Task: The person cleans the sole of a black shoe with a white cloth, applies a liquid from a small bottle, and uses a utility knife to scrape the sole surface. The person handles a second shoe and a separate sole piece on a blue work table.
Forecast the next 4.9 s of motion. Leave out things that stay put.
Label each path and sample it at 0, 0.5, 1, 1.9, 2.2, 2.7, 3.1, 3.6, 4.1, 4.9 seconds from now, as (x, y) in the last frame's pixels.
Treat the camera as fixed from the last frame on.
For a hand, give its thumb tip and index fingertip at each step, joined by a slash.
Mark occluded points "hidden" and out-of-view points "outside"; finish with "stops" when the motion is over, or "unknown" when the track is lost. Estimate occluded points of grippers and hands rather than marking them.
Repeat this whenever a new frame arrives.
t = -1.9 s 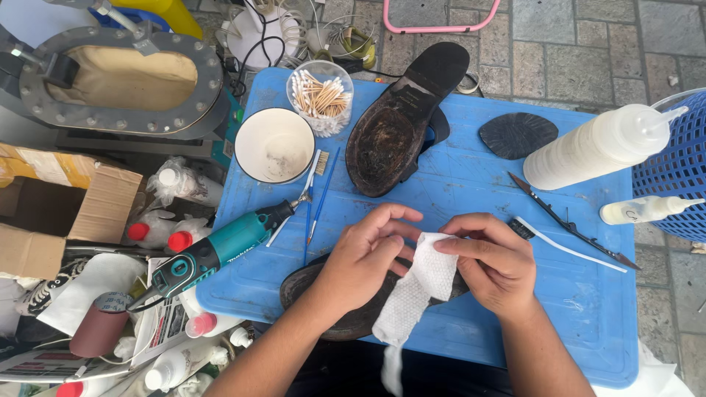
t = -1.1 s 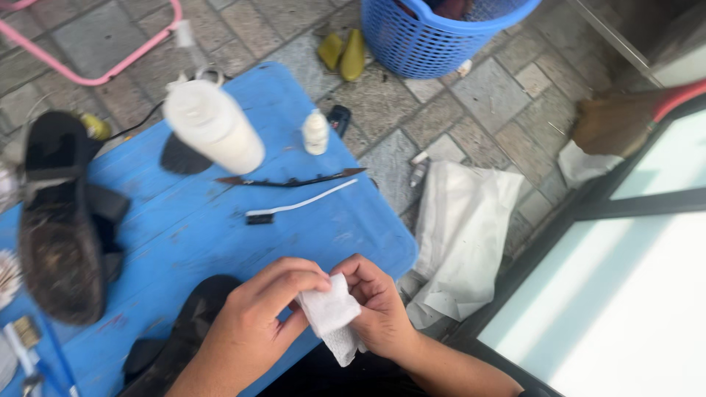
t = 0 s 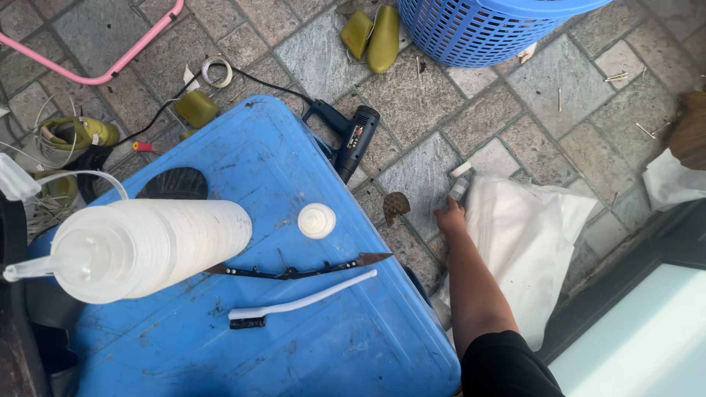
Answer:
white cloth: hidden hidden (378, 367) (379, 274) (397, 270) (398, 272) (418, 246) (411, 254) (375, 278) (406, 283)
small clear dropper bottle: (460, 187) (459, 191) (502, 216) (495, 192) stops
left hand: (338, 395)/(339, 394) outside (366, 366)/(362, 362) (382, 263)/(376, 226) (401, 257)/(396, 218) (411, 262)/(399, 223) (410, 271)/(410, 258) (392, 293)/(384, 240) (365, 267)/(341, 243) (393, 269)/(396, 251)
right hand: (431, 207)/(448, 186) (454, 196)/(463, 194) (522, 227)/(531, 218) (466, 206)/(491, 162) (434, 275)/(449, 254) (427, 257)/(414, 234) (447, 224)/(435, 214) (420, 235)/(424, 237) (390, 270)/(391, 246) (422, 275)/(417, 273)

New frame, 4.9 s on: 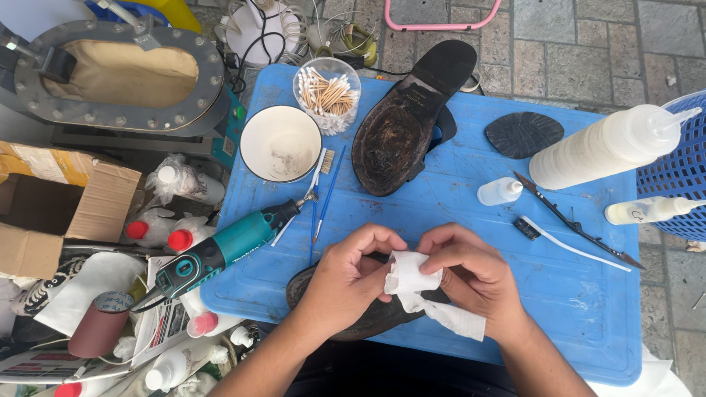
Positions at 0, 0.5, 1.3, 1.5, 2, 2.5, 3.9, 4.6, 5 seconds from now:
white cloth: (413, 279) (417, 266) (405, 268) (412, 271) (408, 303) (445, 297) (419, 349) (411, 298) (421, 296)
black thread snips: (575, 226) (575, 226) (575, 226) (599, 203) outside (603, 282) (522, 271) (541, 277) (518, 289)
left hand: (399, 265)/(402, 247) (422, 267)/(412, 222) (407, 258)/(400, 239) (412, 260)/(399, 250) (399, 285)/(409, 291) (493, 306)/(488, 300) (461, 307)/(447, 318) (442, 315)/(435, 308) (448, 302)/(444, 297)
right hand: (428, 271)/(423, 269) (439, 281)/(443, 235) (567, 233)/(570, 222) (560, 219)/(571, 203) (659, 251)/(667, 250) (567, 287)/(557, 266) (485, 287)/(490, 252) (507, 277)/(516, 243) (488, 301)/(477, 270)

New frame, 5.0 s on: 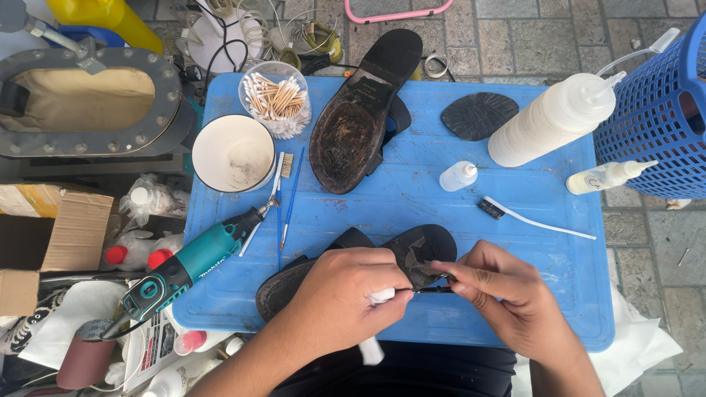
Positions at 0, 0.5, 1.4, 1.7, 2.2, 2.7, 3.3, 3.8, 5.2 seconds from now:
white cloth: (381, 297) (389, 314) (386, 289) (387, 287) (386, 275) (404, 264) (389, 238) (408, 240) (407, 252)
black thread snips: (435, 287) (435, 280) (436, 288) (436, 286) (435, 286) (460, 283) (508, 260) (421, 290) (432, 282)
left hand: (407, 300)/(403, 295) (416, 291)/(406, 287) (424, 296)/(412, 280) (426, 295)/(412, 280) (427, 291)/(407, 268) (399, 244)/(423, 231) (387, 234)/(381, 223) (402, 248)/(384, 242) (407, 254)/(407, 239)
right hand: (453, 292)/(438, 263) (447, 289)/(433, 267) (449, 299)/(437, 294) (448, 296)/(429, 282) (451, 314)/(434, 295) (442, 303)/(433, 269) (468, 278)/(483, 243) (431, 301)/(393, 277) (436, 277)/(418, 275)

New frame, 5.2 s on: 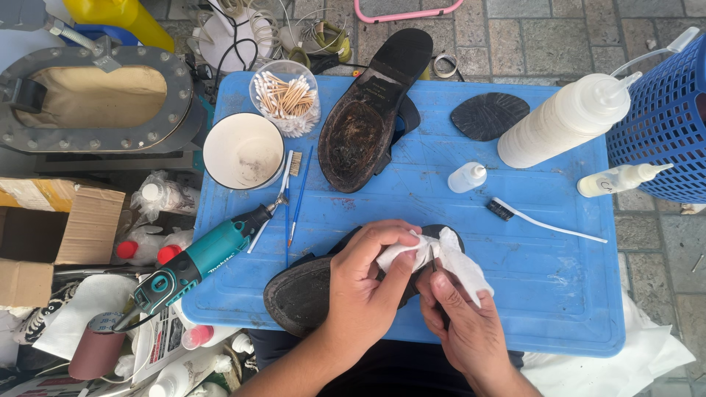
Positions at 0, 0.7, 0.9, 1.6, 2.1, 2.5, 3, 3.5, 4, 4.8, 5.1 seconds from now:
white cloth: (414, 251) (408, 259) (410, 260) (412, 263) (399, 261) (419, 257) (413, 253) (410, 262) (441, 266) (480, 282) (477, 264)
black thread snips: (439, 281) (450, 329) (449, 318) (496, 301) (538, 286) (458, 301) (451, 297) (458, 290) (494, 291) (599, 290) (681, 296)
left hand: (414, 254)/(414, 238) (425, 262)/(412, 249) (427, 263)/(417, 251) (436, 267)/(421, 256) (419, 264)/(408, 253) (427, 264)/(419, 247) (426, 255)/(414, 242) (430, 265)/(419, 255) (457, 270)/(452, 259) (502, 292)/(496, 279) (498, 281)/(481, 250)
right hand: (443, 277)/(425, 275) (449, 283)/(428, 261) (449, 289)/(428, 270) (452, 285)/(435, 275) (532, 288)/(507, 255) (474, 307)/(430, 278) (449, 284)/(420, 262) (452, 275)/(426, 265) (478, 280)/(456, 264) (553, 283)/(533, 256) (688, 288)/(659, 259)

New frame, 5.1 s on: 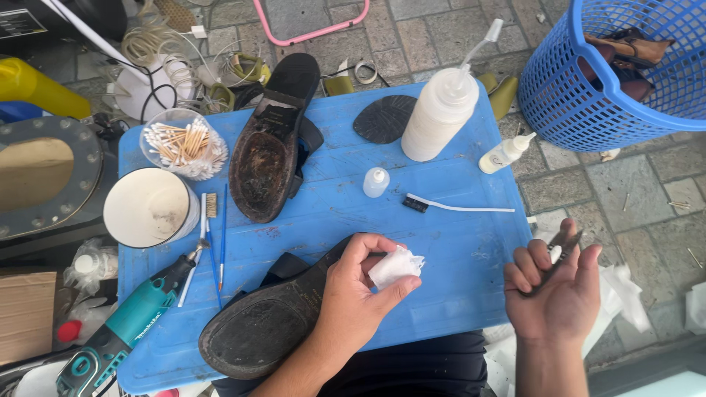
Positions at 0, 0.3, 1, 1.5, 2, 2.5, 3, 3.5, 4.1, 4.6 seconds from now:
white cloth: (396, 268) (381, 276) (268, 180) (226, 147) (191, 120) (299, 237) (325, 225) stops
small clear dropper bottle: (375, 182) (375, 182) (375, 182) (375, 182) (375, 182) (377, 185) (364, 197) (352, 207) stops
black thread snips: (552, 265) (448, 267) (409, 252) (442, 252) (405, 255) (374, 251) stops
left hand: (417, 280)/(397, 254) (404, 292)/(380, 250) (259, 179)/(259, 162) (224, 126)/(230, 126) (191, 120)/(177, 103) (301, 230)/(281, 219) (326, 235)/(328, 212) (326, 238)/(326, 207) (329, 237)/(321, 207) (325, 234)/(321, 204)
right hand: (590, 246)/(562, 225) (432, 289)/(426, 254) (411, 249)/(420, 216) (451, 255)/(465, 232) (423, 260)/(434, 230) (367, 202)/(376, 166) (363, 222)/(370, 177) (362, 224)/(348, 197) (365, 221)/(342, 197) (370, 222)/(346, 200)

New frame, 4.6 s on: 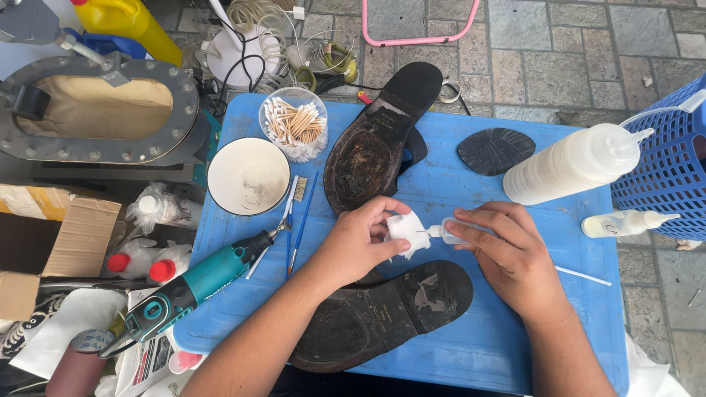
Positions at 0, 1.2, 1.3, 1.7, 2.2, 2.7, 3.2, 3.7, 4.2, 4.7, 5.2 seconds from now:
small clear dropper bottle: (452, 230) (446, 226) (446, 226) (460, 230) (450, 229) (455, 232) (471, 191) (461, 190) (456, 230) (546, 216) (550, 226)
right hand: (461, 248)/(450, 221) (446, 243)/(442, 218) (447, 242)/(443, 217) (467, 245)/(459, 221) (452, 245)/(448, 220) (451, 250)/(450, 221) (469, 203)/(481, 171) (472, 212)/(503, 163) (476, 251)/(446, 226) (540, 224)/(565, 201) (537, 243)/(590, 208)

